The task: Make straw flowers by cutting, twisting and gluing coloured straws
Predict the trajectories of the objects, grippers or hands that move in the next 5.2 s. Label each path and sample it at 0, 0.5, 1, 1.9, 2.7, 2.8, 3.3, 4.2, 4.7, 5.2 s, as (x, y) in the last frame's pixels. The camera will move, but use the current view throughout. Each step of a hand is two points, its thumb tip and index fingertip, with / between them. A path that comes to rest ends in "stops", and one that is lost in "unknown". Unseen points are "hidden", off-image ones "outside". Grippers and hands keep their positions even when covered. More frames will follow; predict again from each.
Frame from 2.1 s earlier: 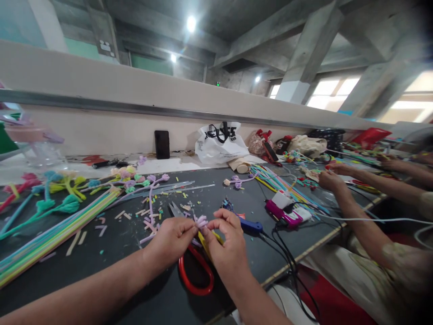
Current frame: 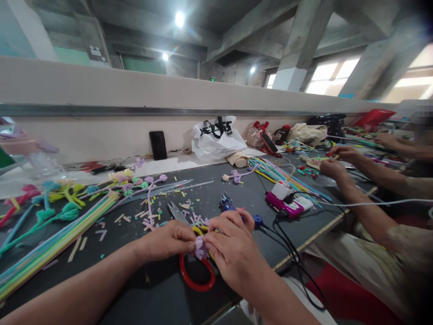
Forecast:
single purple straw flower: (200, 246) (201, 253) (198, 227) (200, 229) (191, 211) (192, 213) (201, 222) (202, 222) (201, 218) (201, 222)
left hand: (200, 246)/(187, 259) (199, 254)/(191, 269) (197, 232)/(198, 242) (196, 234)/(196, 246) (186, 218)/(191, 228) (187, 219)/(194, 228) (197, 221)/(206, 237) (201, 229)/(200, 240) (197, 223)/(190, 238) (198, 231)/(199, 237)
right hand: (209, 238)/(204, 246) (209, 244)/(199, 248) (223, 227)/(215, 226) (211, 236)/(204, 234) (220, 214)/(218, 208) (214, 217)/(212, 209) (207, 222)/(204, 211) (215, 215)/(215, 204) (219, 216)/(217, 205) (202, 223)/(200, 215)

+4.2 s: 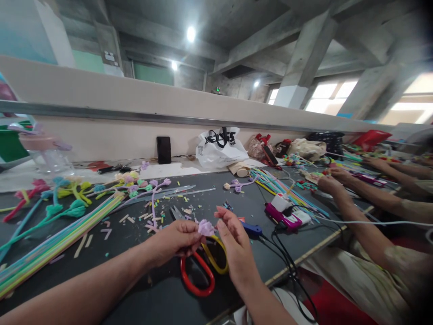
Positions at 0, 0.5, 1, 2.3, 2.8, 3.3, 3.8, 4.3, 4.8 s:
single purple straw flower: (205, 228) (205, 224) (204, 228) (198, 218) (128, 141) (116, 133) (183, 185) (195, 202) (186, 216)
two-headed purple straw flower sprig: (154, 190) (154, 190) (154, 190) (154, 190) (154, 190) (172, 191) (205, 192) (216, 200) (217, 206)
left hand: (204, 235)/(202, 246) (201, 229)/(194, 243) (201, 236)/(201, 243) (199, 225)/(195, 236) (131, 150)/(134, 158) (114, 141)/(118, 149) (183, 192)/(183, 201) (193, 208)/(191, 217) (184, 217)/(182, 225)
right hand: (218, 222)/(217, 211) (221, 223)/(219, 212) (205, 229)/(203, 221) (220, 219)/(219, 210) (177, 195)/(175, 194) unknown

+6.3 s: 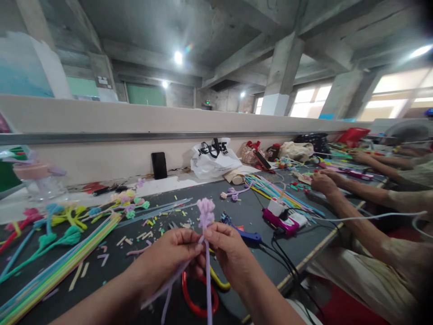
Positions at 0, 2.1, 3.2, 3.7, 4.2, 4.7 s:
two-headed purple straw flower sprig: (206, 221) (205, 235) (208, 230) (211, 236) stops
right hand: (206, 232)/(208, 237) (202, 246)/(201, 240) (203, 239)/(203, 228) (211, 252)/(198, 240) (194, 240)/(196, 243) (203, 243)/(200, 240)

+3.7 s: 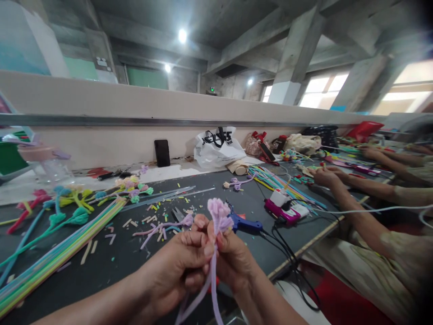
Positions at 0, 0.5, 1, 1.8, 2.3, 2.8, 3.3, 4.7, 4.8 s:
single purple straw flower: (169, 227) (169, 227) (169, 227) (169, 227) (169, 227) (169, 227) (169, 227) (196, 206) (202, 206)
two-headed purple straw flower sprig: (219, 221) (214, 217) (216, 220) (206, 217) (212, 218) (211, 217) (208, 219) (220, 215) (221, 214)
left hand: (217, 245)/(209, 256) (196, 234)/(197, 239) (210, 236)/(204, 250) (201, 229)/(201, 240) (201, 234)/(204, 244) (212, 235)/(204, 248) (210, 229)/(206, 242) (192, 215)/(194, 217) (199, 218)/(202, 218)
right hand: (218, 236)/(204, 225) (200, 224)/(201, 227) (209, 228)/(207, 224) (205, 227)/(207, 230) (208, 224)/(208, 228) (209, 228)/(207, 223) (209, 226)/(205, 226) (220, 226)/(218, 228) (220, 227)/(216, 225)

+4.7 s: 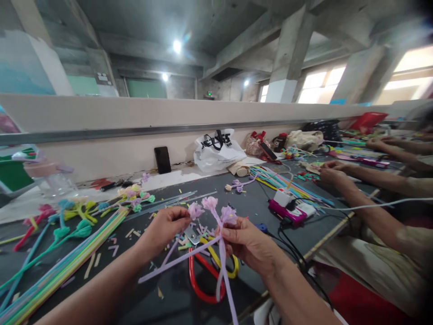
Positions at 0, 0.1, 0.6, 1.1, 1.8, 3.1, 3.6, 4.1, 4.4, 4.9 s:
single purple straw flower: (195, 211) (199, 212) (209, 229) (206, 225) (210, 215) (205, 214) (203, 214) (207, 214) (198, 218) hidden
two-headed purple straw flower sprig: (219, 219) (220, 219) (217, 215) (213, 214) (217, 208) (216, 209) (218, 210) (220, 207) (219, 208) (194, 251)
left hand: (192, 221)/(194, 223) (199, 224)/(202, 223) (212, 239)/(209, 237) (209, 241)/(207, 233) (202, 227)/(207, 223) (208, 234)/(209, 232) (210, 232)/(209, 229) (201, 232)/(210, 230) (200, 220)/(205, 225) (144, 286)/(168, 283)
right hand: (220, 232)/(218, 233) (219, 232)/(216, 230) (215, 235)/(210, 229) (210, 232)/(208, 224) (210, 223)/(210, 215) (207, 224)/(209, 223) (208, 224)/(209, 222) (208, 223)/(209, 217) (204, 223)/(207, 215) (156, 287)/(174, 258)

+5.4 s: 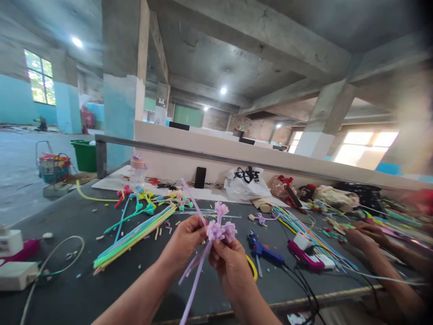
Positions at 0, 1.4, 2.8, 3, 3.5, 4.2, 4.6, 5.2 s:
single purple straw flower: (214, 231) (202, 231) (184, 227) (191, 234) (217, 228) (217, 230) (211, 234) (208, 229)
two-headed purple straw flower sprig: (223, 224) (212, 222) (193, 220) (197, 225) (224, 225) (222, 224) (216, 227) (216, 221)
left hand: (213, 227)/(211, 231) (205, 238)/(205, 233) (188, 231)/(191, 231) (195, 239)/(193, 240) (224, 234)/(220, 233) (223, 236)/(221, 235) (215, 242)/(213, 238) (212, 231)/(211, 232)
right hand: (214, 238)/(216, 240) (201, 240)/(206, 236) (186, 235)/(188, 229) (191, 242)/(191, 237) (221, 237)/(218, 239) (221, 236)/(218, 236) (215, 238)/(212, 234) (215, 233)/(213, 233)

